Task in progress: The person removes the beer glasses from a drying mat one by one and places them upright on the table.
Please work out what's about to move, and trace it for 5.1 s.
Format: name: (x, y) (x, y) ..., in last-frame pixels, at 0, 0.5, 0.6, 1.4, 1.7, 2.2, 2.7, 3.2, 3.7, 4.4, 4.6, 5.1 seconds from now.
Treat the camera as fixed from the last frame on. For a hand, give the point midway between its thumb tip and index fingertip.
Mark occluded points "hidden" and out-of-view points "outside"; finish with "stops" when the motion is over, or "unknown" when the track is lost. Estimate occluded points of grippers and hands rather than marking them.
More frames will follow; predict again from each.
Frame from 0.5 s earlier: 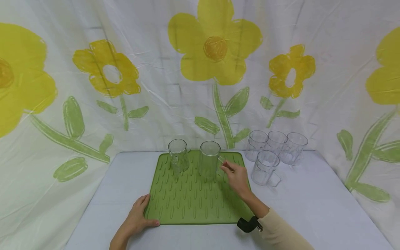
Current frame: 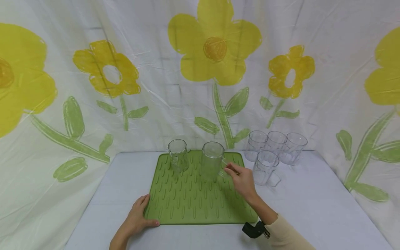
clear glass beer mug: (212, 161) (216, 164) (218, 165) (220, 173) (220, 174) (220, 174) (220, 174) (219, 171) (217, 169) (214, 169) (213, 171) (212, 174)
right hand: (222, 167) (229, 170) (230, 171) (234, 177) (234, 178) (234, 178) (234, 177) (234, 178) (233, 176) (231, 177) (232, 178) (230, 181)

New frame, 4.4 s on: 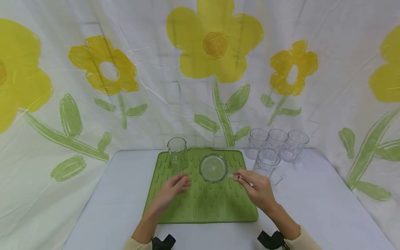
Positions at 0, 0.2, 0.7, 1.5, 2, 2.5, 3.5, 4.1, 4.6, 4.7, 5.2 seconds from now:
clear glass beer mug: (214, 169) (213, 170) (212, 173) (211, 175) (211, 176) (211, 177) (209, 175) (209, 173) (209, 177) (210, 178) (212, 181)
left hand: (185, 176) (191, 175) (198, 174) (200, 168) (201, 170) (202, 171) (201, 171) (203, 176) (202, 176) (203, 177) (205, 181)
right hand: (232, 177) (233, 178) (231, 181) (228, 185) (228, 187) (227, 188) (225, 187) (227, 180) (231, 173) stops

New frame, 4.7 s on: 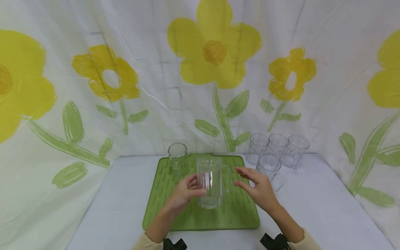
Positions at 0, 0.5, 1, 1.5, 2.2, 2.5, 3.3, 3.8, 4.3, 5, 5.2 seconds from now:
clear glass beer mug: (210, 183) (212, 187) (214, 191) (214, 192) (215, 192) (216, 192) (222, 184) (235, 165) (249, 152) (277, 143) (285, 142)
left hand: (203, 182) (205, 187) (206, 192) (206, 194) (208, 194) (208, 194) (202, 188) (193, 188) (182, 190) (167, 195) (163, 198)
right hand: (232, 177) (233, 177) (232, 180) (232, 183) (233, 184) (232, 184) (242, 177) (254, 166) (268, 158) (297, 149) (306, 148)

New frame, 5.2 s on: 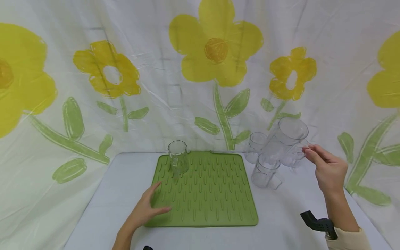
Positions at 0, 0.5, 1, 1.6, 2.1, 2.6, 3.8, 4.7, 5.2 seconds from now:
clear glass beer mug: (284, 141) (300, 146) (303, 158) (293, 167) (287, 171) stops
left hand: (162, 195) (154, 202) (151, 208) (151, 211) stops
right hand: (305, 147) (320, 154) (320, 168) (308, 175) (301, 177) (300, 181) (301, 172) (257, 164) (228, 162)

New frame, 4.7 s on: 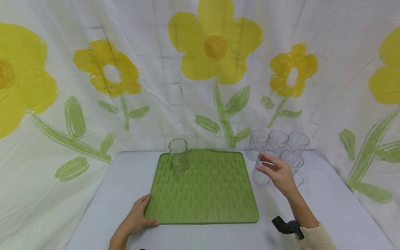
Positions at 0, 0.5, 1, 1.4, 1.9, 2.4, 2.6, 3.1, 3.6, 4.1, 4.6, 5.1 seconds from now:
right hand: (257, 162) (229, 160) (207, 157) (191, 162) (177, 168) (172, 169) (170, 169) (174, 168) (181, 166) (186, 164) (187, 163) (191, 161)

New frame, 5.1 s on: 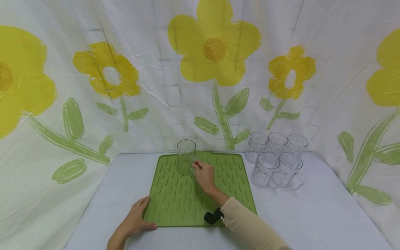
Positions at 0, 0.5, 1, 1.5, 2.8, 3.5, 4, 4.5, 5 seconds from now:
clear glass beer mug: (186, 158) (187, 159) (190, 157) (197, 156) (211, 170) (209, 167) (208, 165) (208, 164) (207, 170)
right hand: (190, 163) (193, 164) (197, 163) (207, 162) (225, 175) stops

